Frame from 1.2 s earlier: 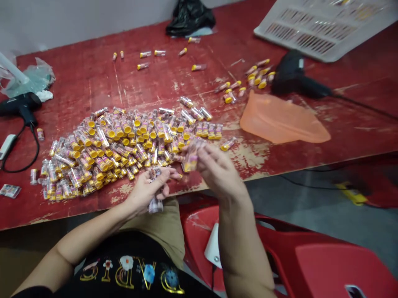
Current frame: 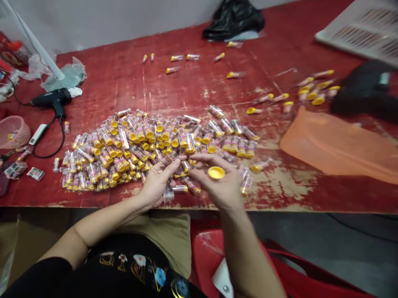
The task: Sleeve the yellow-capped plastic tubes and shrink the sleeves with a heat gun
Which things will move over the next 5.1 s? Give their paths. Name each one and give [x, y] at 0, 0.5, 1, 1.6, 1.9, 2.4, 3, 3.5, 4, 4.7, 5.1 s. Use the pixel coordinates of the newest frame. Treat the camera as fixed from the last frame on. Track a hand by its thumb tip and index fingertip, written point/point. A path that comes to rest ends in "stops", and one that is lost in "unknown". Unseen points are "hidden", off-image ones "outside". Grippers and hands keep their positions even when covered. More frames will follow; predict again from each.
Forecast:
bundle of printed plastic sleeves: [169, 180] [149, 194] [153, 204] [155, 197] [157, 201] [154, 205] [160, 206] [159, 200] [159, 199] [149, 198] [161, 202]
yellow-capped plastic tube: [211, 171] [182, 182] [198, 205] [192, 200] [191, 201] [178, 202] [180, 193] [178, 185] [183, 184] [260, 211] [233, 204]
left hand: [185, 160]/[184, 159] [157, 170]/[154, 177] [165, 175]/[162, 179] [158, 165]/[158, 178] [162, 167]/[162, 181] [171, 183]/[169, 178] [186, 197]/[177, 170] [186, 191]/[176, 162] [187, 195]/[179, 164] [170, 195]/[168, 179] [183, 202]/[182, 190]
right hand: [195, 162]/[199, 158] [170, 175]/[171, 173] [208, 210]/[210, 194] [204, 200]/[194, 188] [200, 210]/[206, 192] [182, 212]/[187, 200] [183, 203]/[189, 197] [198, 189]/[190, 173] [180, 180]/[175, 167] [248, 209]/[264, 201] [227, 204]/[231, 197]

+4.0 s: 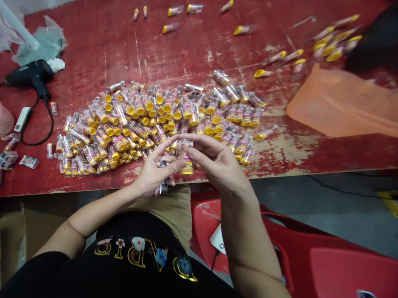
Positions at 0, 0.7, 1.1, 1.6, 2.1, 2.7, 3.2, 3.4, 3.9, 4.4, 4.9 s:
bundle of printed plastic sleeves: [162, 174] [151, 174] [163, 178] [174, 186] [161, 182] [147, 177] [158, 145] [174, 128] [148, 161] [145, 172] [146, 165]
yellow-capped plastic tube: [187, 156] [265, 174] [233, 173] [212, 181] [208, 183] [208, 82] [205, 89] stops
yellow-capped plastic tube: [275, 58] [275, 58] [275, 58] [275, 58] [275, 58] [275, 58] [262, 56] [256, 54] [166, 148] [183, 175] [181, 168]
left hand: [194, 165]/[181, 136] [174, 168]/[169, 154] [188, 175]/[185, 163] [196, 187]/[203, 179] [188, 190]/[195, 185] [159, 152]/[159, 148] [166, 125]/[164, 133] [184, 99]/[178, 113] [150, 134]/[149, 148] [151, 144]/[151, 153] [160, 145]/[157, 132]
right hand: [184, 151]/[177, 140] [253, 174]/[272, 164] [228, 173]/[231, 166] [215, 182]/[220, 168] [205, 186]/[211, 169] [211, 70]/[215, 62] unknown

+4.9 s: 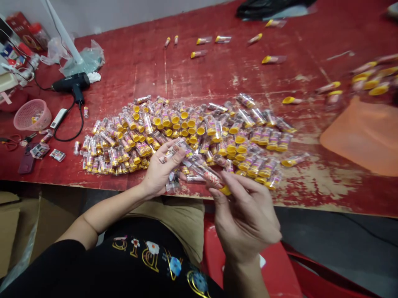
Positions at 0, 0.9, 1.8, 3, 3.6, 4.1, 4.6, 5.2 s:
bundle of printed plastic sleeves: [172, 170] [181, 178] [188, 177] [183, 180] [160, 181] [153, 183] [162, 179] [152, 180]
yellow-capped plastic tube: [210, 176] [205, 176] [209, 175] [227, 189] [219, 93] [207, 92] stops
yellow-capped plastic tube: [292, 101] [292, 101] [292, 101] [292, 101] [292, 101] [292, 101] [262, 94] [228, 86]
left hand: [192, 152]/[185, 141] [215, 177]/[206, 152] [224, 178]/[209, 148] [197, 192]/[195, 166] [178, 155]/[178, 157] [167, 177]/[170, 176] [175, 165]/[170, 176] [163, 158]/[165, 167]
right hand: [210, 190]/[227, 174] [210, 190]/[224, 178] [216, 184]/[233, 180] [227, 194]/[229, 181] [220, 77]/[220, 83] [226, 67]/[226, 75] unknown

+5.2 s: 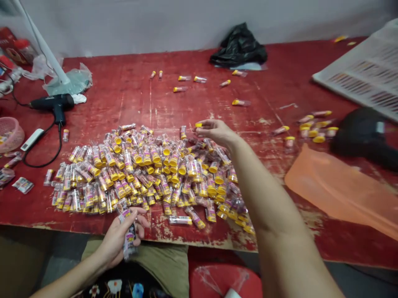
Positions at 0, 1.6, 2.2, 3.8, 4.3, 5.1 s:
bundle of printed plastic sleeves: [129, 234] [179, 243] [179, 263] [174, 202] [164, 221] [140, 228]
yellow-capped plastic tube: [205, 125] outside outside outside outside hidden
yellow-capped plastic tube: [281, 130] [281, 130] hidden hidden [174, 194] [175, 216]
white power bank: [233, 294] [233, 294] outside hidden outside outside
left hand: [141, 209]/[145, 212] [195, 225]/[185, 224] [200, 253]/[189, 247] [193, 192]/[196, 212] [181, 224]/[171, 221] [145, 197]/[143, 205]
right hand: [191, 131]/[197, 124] outside outside/[243, 297] unknown

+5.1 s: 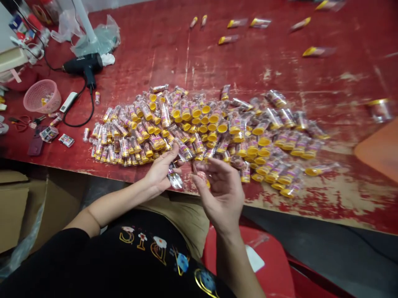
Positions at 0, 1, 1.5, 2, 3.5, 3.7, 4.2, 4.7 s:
bundle of printed plastic sleeves: [177, 171] [179, 178] [181, 181] [181, 183] [164, 205] [142, 205] [102, 196] [90, 202]
yellow-capped plastic tube: [203, 176] [213, 180] [218, 185] [202, 180] hidden hidden hidden hidden
left hand: [186, 141]/[180, 153] [194, 151]/[191, 159] [197, 154]/[193, 164] [207, 167]/[200, 165] [191, 178]/[192, 175] [157, 175]/[160, 174] [95, 174]/[96, 175] [80, 190]/[76, 188]
right hand: [193, 177]/[205, 160] [214, 180]/[220, 172] [210, 182]/[221, 178] [203, 192]/[219, 172] unknown

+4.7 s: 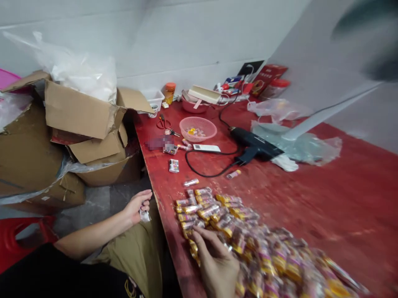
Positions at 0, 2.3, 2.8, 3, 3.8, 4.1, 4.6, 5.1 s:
bundle of printed plastic sleeves: [144, 214] hidden hidden hidden hidden hidden outside outside
pinch of small dark strands: hidden [154, 107] [175, 76] [176, 81] [200, 162] [218, 224] hidden hidden
left hand: [149, 196]/[150, 192] [151, 133]/[150, 136] [149, 129]/[150, 132] [143, 128]/[144, 136] unknown
right hand: [192, 233]/[193, 230] [153, 106]/[152, 107] [171, 76]/[170, 74] [168, 79]/[166, 78] [196, 145]/[205, 130] [217, 199]/[223, 190] outside unknown

